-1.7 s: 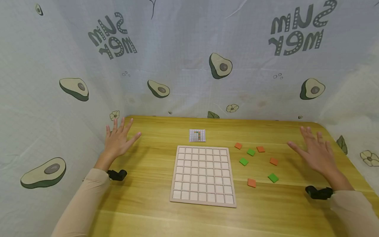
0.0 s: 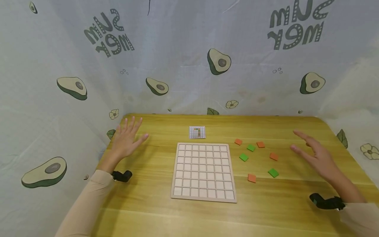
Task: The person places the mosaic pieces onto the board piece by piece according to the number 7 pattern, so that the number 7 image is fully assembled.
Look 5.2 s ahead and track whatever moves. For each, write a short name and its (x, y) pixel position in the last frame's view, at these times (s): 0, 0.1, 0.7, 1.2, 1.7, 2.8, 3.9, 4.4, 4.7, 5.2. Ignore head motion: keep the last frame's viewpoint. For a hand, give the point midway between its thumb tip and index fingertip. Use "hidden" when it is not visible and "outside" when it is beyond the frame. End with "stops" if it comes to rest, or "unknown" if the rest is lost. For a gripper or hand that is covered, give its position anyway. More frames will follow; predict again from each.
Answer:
orange square mosaic tile: (252, 178) (252, 178) (252, 178) (252, 178) (252, 178) (252, 178) (252, 178) (252, 177) (252, 176) (251, 169)
left hand: (150, 127) (152, 127) (160, 135) (166, 142) (172, 147) (182, 158) stops
right hand: (304, 139) (302, 141) (293, 147) (286, 157) (277, 165) (265, 173) (261, 178) (261, 179) (261, 178) (261, 170)

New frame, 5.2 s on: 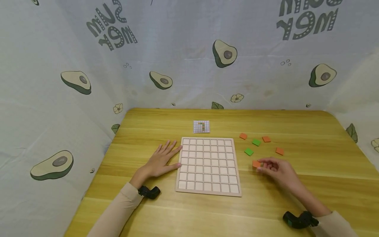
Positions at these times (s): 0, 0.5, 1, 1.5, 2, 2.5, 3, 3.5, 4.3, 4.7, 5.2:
orange square mosaic tile: (256, 165) (254, 160) (247, 155) (238, 150) (227, 148) (218, 145) (211, 143) (206, 143) (200, 144) (199, 145) (199, 147)
right hand: (266, 166) (264, 162) (256, 156) (247, 153) (236, 149) (227, 147) (219, 145) (214, 145) (208, 145) stops

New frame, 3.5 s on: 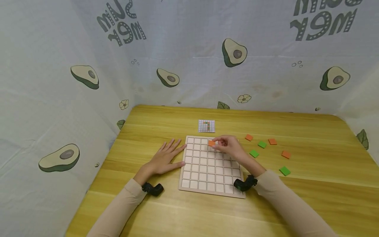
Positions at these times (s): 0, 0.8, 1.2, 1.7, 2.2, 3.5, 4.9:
orange square mosaic tile: (211, 143) (205, 144) (204, 145) stops
right hand: (219, 145) (213, 145) (212, 147) (212, 147) (212, 148) (213, 147) (249, 143)

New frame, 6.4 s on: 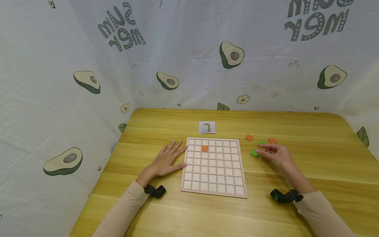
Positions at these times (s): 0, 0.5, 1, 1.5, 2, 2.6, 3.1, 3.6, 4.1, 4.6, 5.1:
green square mosaic tile: (255, 153) (255, 153) (255, 153) (255, 153) (255, 153) (254, 152) (255, 148) (252, 144) (246, 140) (239, 138) (230, 139)
right hand: (266, 149) (265, 151) (264, 154) (264, 155) (264, 155) (264, 153) (264, 150) (261, 145) (256, 142) (248, 140) (239, 141)

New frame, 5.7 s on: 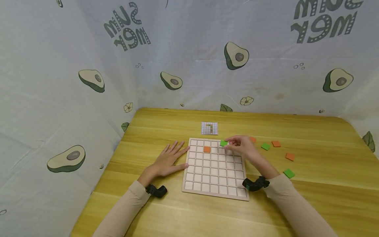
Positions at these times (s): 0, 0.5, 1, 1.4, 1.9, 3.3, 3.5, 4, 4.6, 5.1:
green square mosaic tile: (223, 144) (218, 145) (216, 146) (215, 148) stops
right hand: (232, 145) (227, 147) (224, 149) (222, 149) (222, 150) (225, 148) (228, 145) (243, 138) (259, 133) (263, 135)

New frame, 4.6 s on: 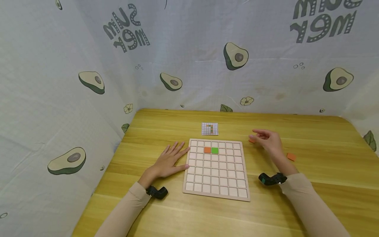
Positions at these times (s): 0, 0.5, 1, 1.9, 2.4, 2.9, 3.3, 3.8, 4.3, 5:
orange square mosaic tile: (252, 140) (252, 140) (252, 140) (252, 140) (252, 140) (252, 140) (253, 138) (253, 137) (246, 139) (234, 144)
right hand: (259, 133) (263, 135) (264, 138) (263, 142) (263, 142) (263, 141) (264, 140) (263, 138) (257, 141) (244, 146)

